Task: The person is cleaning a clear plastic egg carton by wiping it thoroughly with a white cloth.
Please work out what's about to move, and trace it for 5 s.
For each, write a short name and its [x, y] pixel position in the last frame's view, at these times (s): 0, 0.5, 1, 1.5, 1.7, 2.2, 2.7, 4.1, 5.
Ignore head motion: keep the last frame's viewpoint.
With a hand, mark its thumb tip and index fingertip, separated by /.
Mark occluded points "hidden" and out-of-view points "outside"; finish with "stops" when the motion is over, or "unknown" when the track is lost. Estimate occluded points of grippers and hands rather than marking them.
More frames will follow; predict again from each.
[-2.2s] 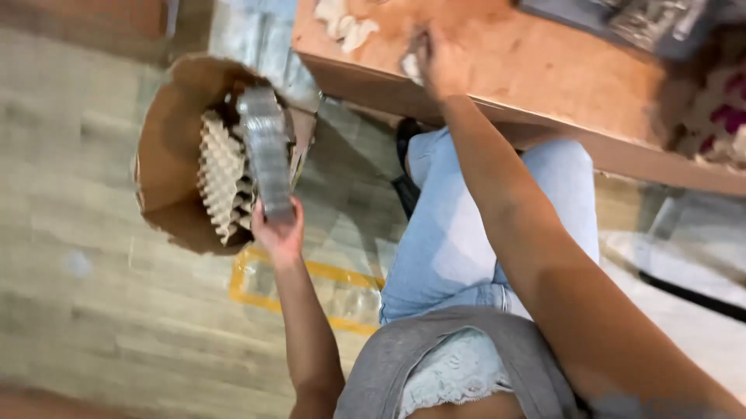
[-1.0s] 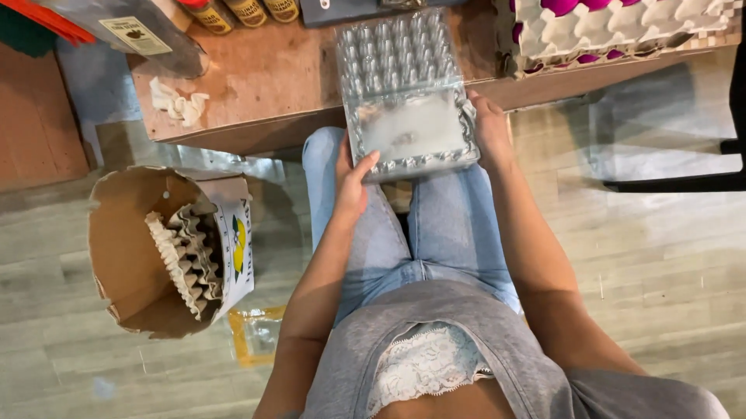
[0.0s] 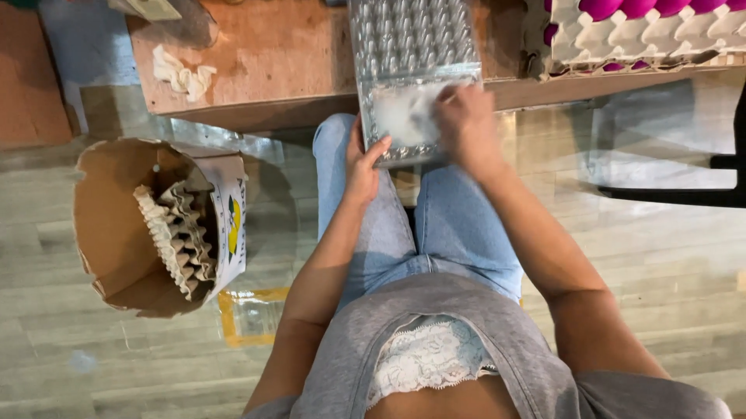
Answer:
white cloth: [443, 105] [364, 87] [439, 76] [444, 102] [387, 123] [467, 131] [401, 85] [351, 52] [354, 48]
left hand: [393, 139]/[366, 109] [372, 130]/[364, 107] [372, 127]/[365, 105] [364, 123]/[361, 104] [358, 122]/[360, 104] [360, 122]/[360, 105] [373, 127]/[364, 108] stops
right hand: [433, 112]/[426, 112] [373, 91]/[362, 82] [445, 89]/[437, 80] [450, 117]/[444, 104] [384, 150]/[374, 142] [470, 140]/[461, 129] [409, 89]/[401, 82] [361, 60]/[356, 64] [375, 65]/[349, 53]

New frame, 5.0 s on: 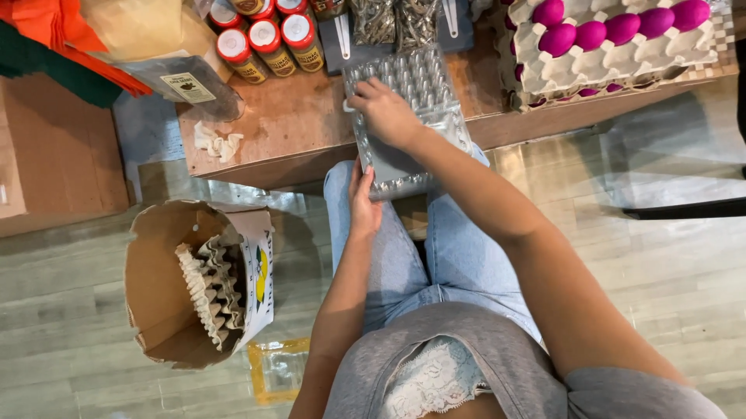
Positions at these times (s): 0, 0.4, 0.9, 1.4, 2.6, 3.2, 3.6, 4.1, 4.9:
white cloth: [351, 104] [419, 66] [359, 86] [443, 67] [359, 83] [385, 178] [465, 101] [447, 39] [355, 79]
right hand: [370, 115]/[348, 108] [435, 65]/[423, 64] [382, 94]/[359, 86] [468, 77]/[451, 65] [374, 90]/[365, 91] [393, 187]/[386, 186] [471, 120]/[465, 109] [461, 44]/[450, 37] [357, 97]/[358, 102]

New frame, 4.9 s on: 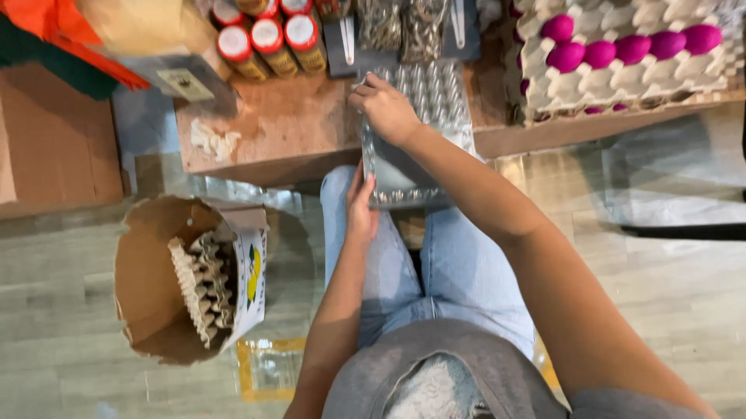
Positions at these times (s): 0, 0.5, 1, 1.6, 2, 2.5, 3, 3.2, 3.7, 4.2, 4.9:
stack of clear plastic egg cartons: [416, 133] [414, 134] [403, 133] [380, 153] [358, 137] [366, 119] [362, 114] stops
white cloth: [360, 86] [397, 168] [379, 194] [401, 202] [419, 159] [437, 121] [392, 103] [399, 74] [403, 82] [412, 127] [397, 139]
left hand: [371, 174]/[367, 157] [351, 172]/[362, 155] [363, 187]/[357, 167] [373, 211]/[352, 197] [394, 176]/[356, 179] [401, 186]/[403, 176] [371, 148]/[344, 112] [372, 146]/[344, 110] [368, 145]/[340, 110] [359, 137]/[342, 108] [356, 135]/[343, 109]
right hand: [361, 105]/[362, 110] [407, 181]/[393, 182] [381, 210]/[371, 207] [392, 223]/[378, 213] [414, 179]/[396, 169] [443, 144]/[426, 118] [395, 133]/[366, 105] [379, 95]/[381, 64] [372, 106]/[383, 77] [387, 158]/[394, 127] [376, 177]/[379, 143]

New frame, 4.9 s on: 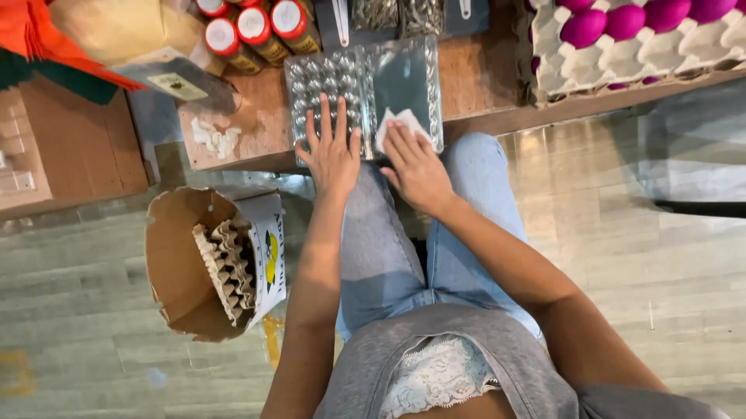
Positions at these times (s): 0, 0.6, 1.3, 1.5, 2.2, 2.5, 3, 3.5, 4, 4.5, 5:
single clear plastic egg carton: hidden hidden hidden hidden hidden hidden [365, 107] [354, 106] [371, 104] [319, 115] [366, 128]
white cloth: [401, 130] [412, 83] [414, 123] [428, 132] [456, 118] [460, 120] [462, 118] [458, 121] [457, 120] [475, 118] [359, 97]
left hand: [357, 128]/[342, 100] [360, 140]/[335, 92] [371, 145]/[345, 100] [374, 147]/[347, 106] [424, 152]/[420, 114] [423, 150]/[422, 116] [422, 141]/[444, 118] [411, 123]/[423, 111] [373, 117]/[381, 123] [283, 153]/[233, 164] [309, 172]/[292, 159]
right hand: [379, 171]/[382, 135] [399, 132]/[396, 91] [414, 147]/[397, 131] [430, 143]/[413, 141] [459, 119]/[459, 120] [462, 117]/[463, 116] [463, 115]/[463, 115] [460, 116]/[461, 124] [459, 116]/[461, 125] [484, 114]/[491, 102] [376, 116]/[365, 112]

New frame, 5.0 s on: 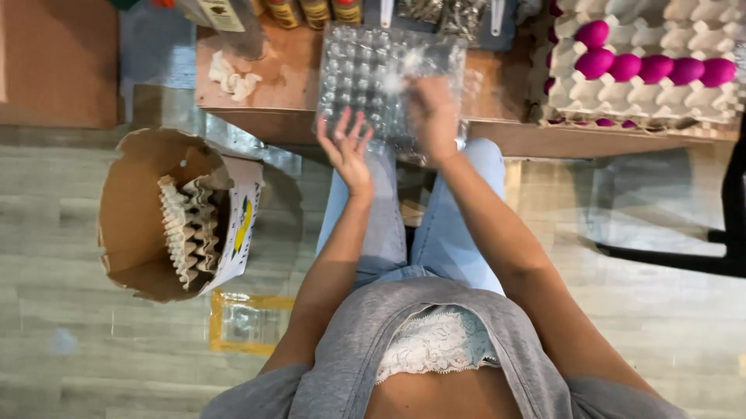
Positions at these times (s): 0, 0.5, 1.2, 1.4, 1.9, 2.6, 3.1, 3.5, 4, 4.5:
single clear plastic egg carton: [399, 105] [406, 113] [402, 118] [398, 113] [398, 138] [392, 148] [397, 165] [401, 153] [394, 116] [394, 117]
white cloth: [404, 72] [368, 69] [333, 127] [325, 111] [352, 76] [353, 60] [400, 62] [393, 63] [411, 79] [378, 135]
left hand: [336, 132]/[321, 116] [344, 140]/[333, 122] [333, 137]/[325, 121] [349, 138]/[332, 124] [350, 135]/[335, 120] [356, 132]/[338, 120] [353, 135]/[341, 123] [365, 135]/[340, 128] [370, 137]/[382, 123] [362, 136]/[369, 124]
right hand: [415, 94]/[407, 87] [397, 101]/[357, 82] [346, 125]/[334, 110] [335, 126]/[319, 119] [363, 81]/[348, 73] [377, 76]/[349, 62] [404, 80]/[393, 66] [413, 66]/[396, 60] [413, 84]/[404, 85] [377, 143]/[374, 149]

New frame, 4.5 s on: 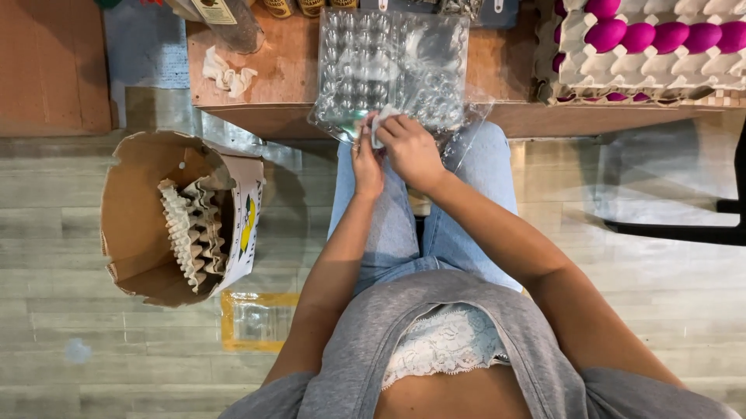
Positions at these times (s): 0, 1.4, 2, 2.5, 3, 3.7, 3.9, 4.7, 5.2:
single clear plastic egg carton: [399, 105] [389, 85] [399, 84] [384, 84] [388, 87] [391, 84] [376, 82] stops
white cloth: [384, 125] [385, 119] [397, 130] [424, 115] [397, 141] [415, 134] [413, 143] [428, 141] [466, 113]
left hand: [366, 126]/[372, 114] [359, 125]/[362, 108] [377, 123]/[381, 109] [362, 122]/[372, 105] [381, 125]/[378, 111] stops
right hand: [384, 133]/[381, 139] [385, 131]/[382, 130] [389, 153]/[390, 152] [429, 131]/[433, 113] [405, 145]/[402, 145] [424, 135]/[419, 133] [424, 145]/[415, 142] [436, 148]/[430, 140] [464, 115]/[474, 105]

